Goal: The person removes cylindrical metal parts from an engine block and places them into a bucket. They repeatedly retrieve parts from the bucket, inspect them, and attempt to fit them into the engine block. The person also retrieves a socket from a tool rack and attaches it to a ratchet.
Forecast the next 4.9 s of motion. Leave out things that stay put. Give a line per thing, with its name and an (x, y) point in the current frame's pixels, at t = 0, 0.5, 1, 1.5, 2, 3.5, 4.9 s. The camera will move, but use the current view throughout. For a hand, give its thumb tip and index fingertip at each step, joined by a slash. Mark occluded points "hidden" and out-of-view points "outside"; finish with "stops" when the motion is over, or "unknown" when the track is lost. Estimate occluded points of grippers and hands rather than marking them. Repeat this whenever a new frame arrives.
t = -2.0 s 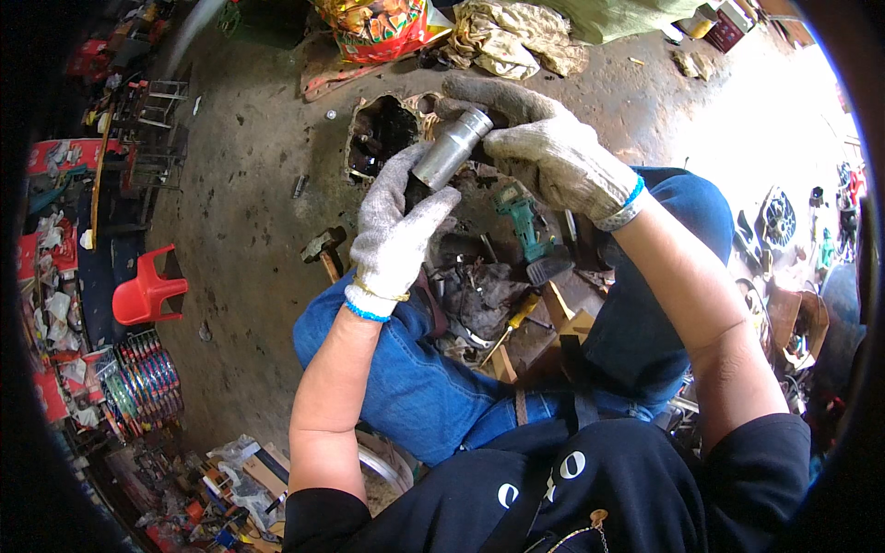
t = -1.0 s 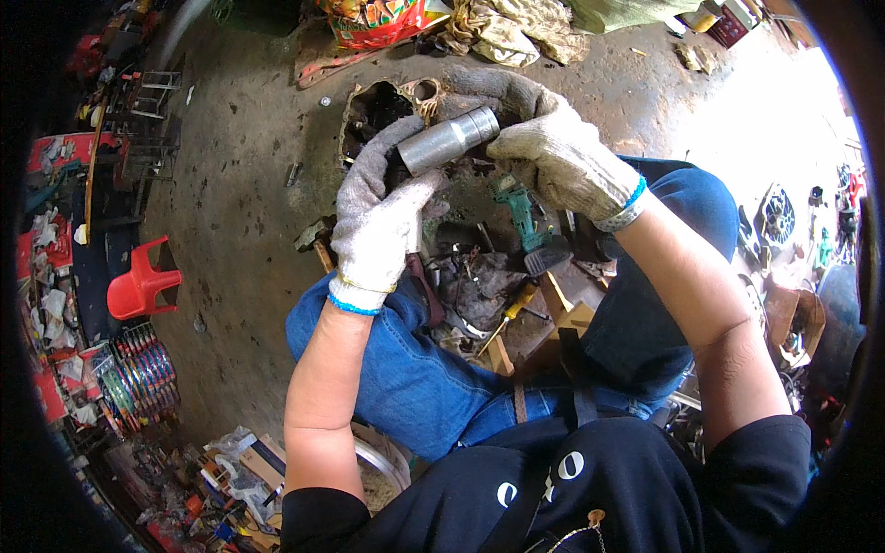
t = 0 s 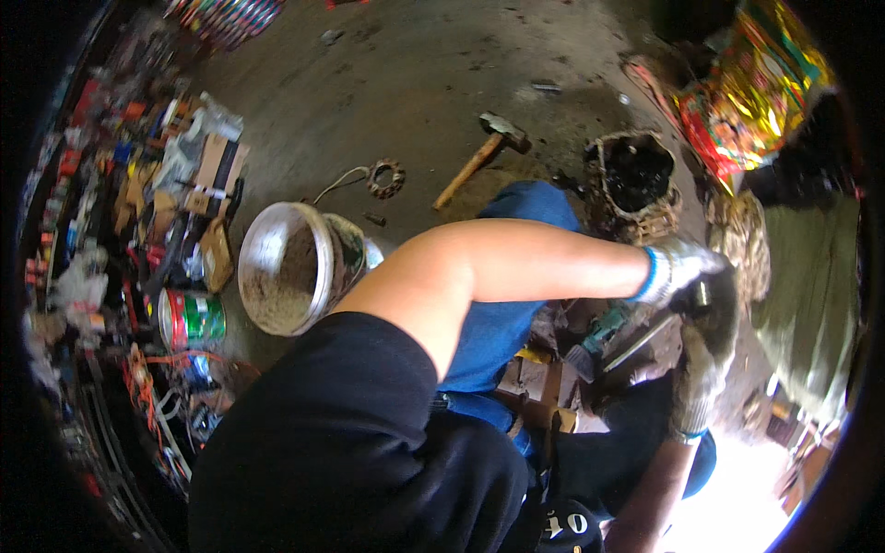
long silver socket: (700, 293) (622, 174) (308, 265) hidden hidden hidden hidden
left hand: (720, 262)/(718, 269) (600, 121)/(619, 128) (297, 242)/(303, 243) (345, 288)/(342, 290) (332, 279)/(327, 279) (502, 271)/(506, 268) (355, 410)/(354, 410)
right hand: (693, 329)/(724, 285) (713, 300)/(727, 247) (656, 301)/(656, 265) (632, 332)/(632, 311) (608, 340)/(610, 321) (585, 366)/(590, 349) outside

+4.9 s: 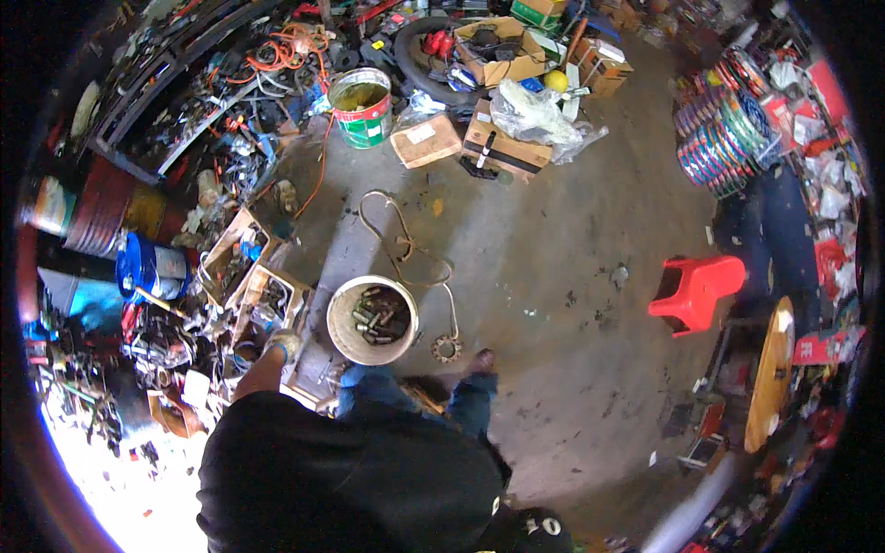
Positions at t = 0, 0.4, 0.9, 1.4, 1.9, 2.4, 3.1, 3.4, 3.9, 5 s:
left hand: (291, 354)/(291, 349) (366, 377)/(367, 380) (371, 377)/(368, 371) (348, 268)/(353, 267) (360, 252)/(364, 255) (253, 200)/(258, 204) (175, 98)/(170, 102) (204, 24)/(202, 16) (224, 15)/(224, 6) (225, 16)/(224, 10)
right hand: (532, 449)/(529, 450) (589, 370)/(586, 374) (555, 250)/(556, 255) (517, 151)/(521, 155) (481, 80)/(476, 85) (377, 41)/(376, 47) outside outside outside outside

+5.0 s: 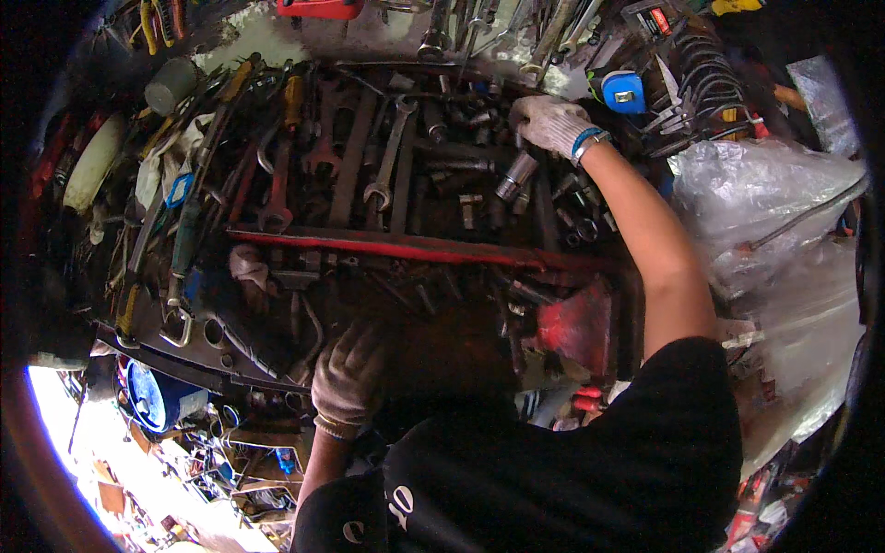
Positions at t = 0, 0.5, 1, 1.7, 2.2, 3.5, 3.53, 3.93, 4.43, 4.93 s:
grooved grey steel socket: hidden hidden hidden (529, 121) (423, 134) (250, 541) (251, 546) outside outside outside
left hand: (377, 368)/(384, 341) (383, 370)/(388, 342) (383, 372)/(386, 344) (380, 373)/(385, 344) (381, 372)/(385, 347) (259, 551)/(248, 518) outside/(244, 525) outside outside outside
right hand: (523, 125)/(521, 114) (548, 112)/(546, 95) (523, 140)/(530, 121) (524, 142)/(531, 100) (435, 137)/(417, 64) (263, 548)/(236, 547) (263, 552)/(239, 551) outside outside outside

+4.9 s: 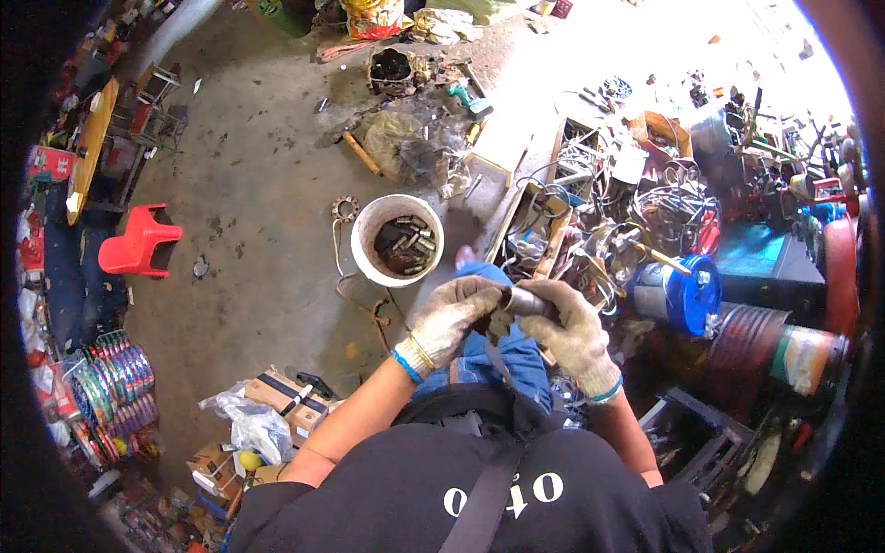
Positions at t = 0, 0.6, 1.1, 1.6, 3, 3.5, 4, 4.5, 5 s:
grooved grey steel socket: (527, 303) (580, 95) (515, 46) (450, 9) (482, 2) (452, 70) stops
left hand: (492, 292)/(504, 292) (457, 97)/(467, 100) (502, 29)/(510, 44) (440, 4)/(450, 9) (474, 5)/outside (421, 75)/(416, 78) (420, 73)/(415, 66) (430, 78)/(424, 72) (434, 77)/(427, 72)
right hand: (524, 321)/(527, 288) (593, 98)/(563, 91) (520, 47)/(516, 53) (458, 5)/(457, 17) outside/(481, 5) (456, 66)/(457, 70) (449, 67)/(449, 69) (448, 68)/(450, 71) (446, 75)/(449, 71)

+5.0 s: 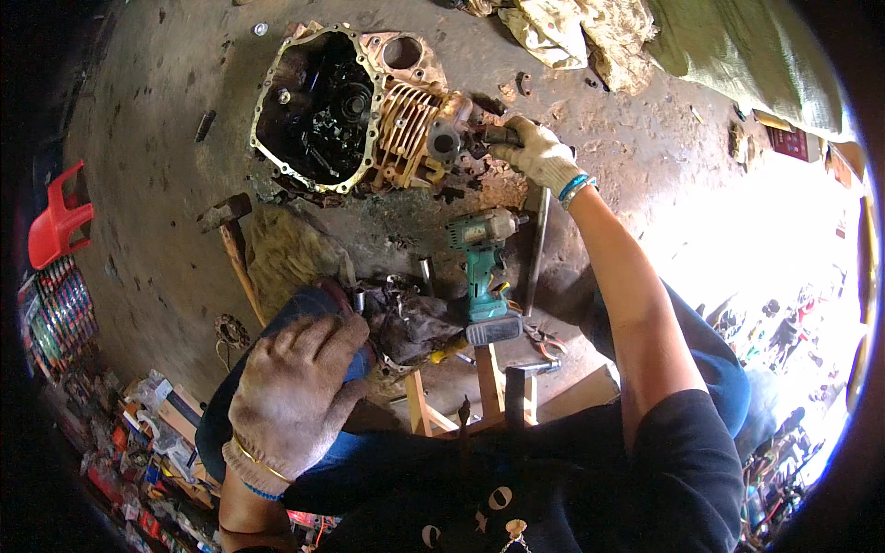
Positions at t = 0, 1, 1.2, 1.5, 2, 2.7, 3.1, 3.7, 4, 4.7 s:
grooved grey steel socket: (499, 135) (414, 399) (471, 434) (491, 438) (485, 457) (490, 472) (489, 471) (480, 456) (431, 427) (408, 404)
left hand: (358, 389)/(356, 326) (404, 436)/(403, 364) (452, 455)/(471, 396) (448, 448)/(474, 400) (443, 458)/(480, 460) (448, 471)/(485, 483) (448, 473)/(483, 486) (415, 453)/(474, 464) (406, 416)/(419, 395) (387, 404)/(389, 347)
right hand: (490, 154)/(510, 127) (436, 427)/(436, 330) (494, 474)/(491, 395) (523, 482)/(507, 414) (511, 483)/(495, 420) (508, 494)/(502, 432) (502, 491)/(500, 426) (497, 484)/(486, 424) (481, 453)/(463, 404) (461, 443)/(437, 412)

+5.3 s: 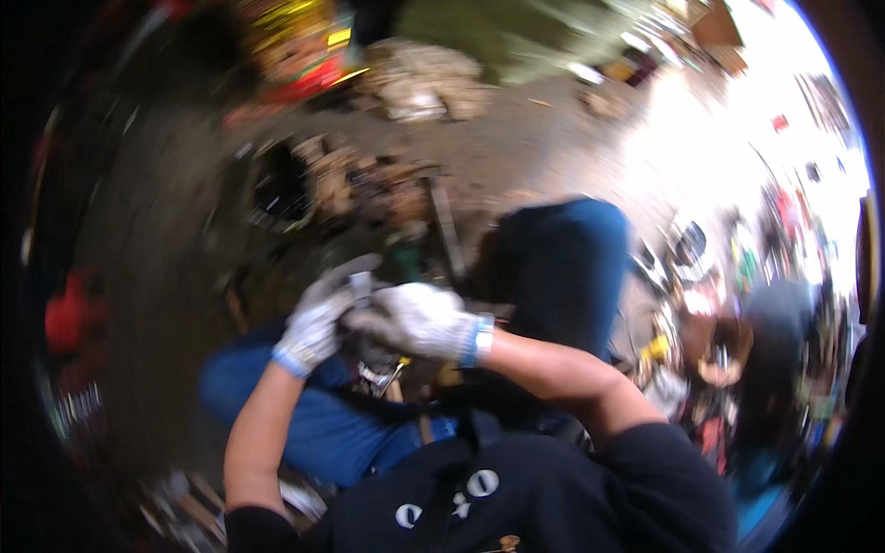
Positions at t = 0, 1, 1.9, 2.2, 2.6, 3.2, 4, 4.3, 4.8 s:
grooved grey steel socket: (361, 286) hidden hidden hidden hidden hidden hidden outside hidden
left hand: (357, 289)/(370, 266) (350, 289)/(360, 289) (383, 520)/(410, 517) (390, 494)/(418, 493) (253, 490)/(271, 486) (272, 535)/(282, 533) outside outside unknown
right hand: (354, 324)/(375, 318) (445, 319)/(446, 322) (101, 175)/(113, 167) (67, 240)/(76, 232) (57, 322)/(62, 312) (108, 456)/(108, 448) outside outside unknown

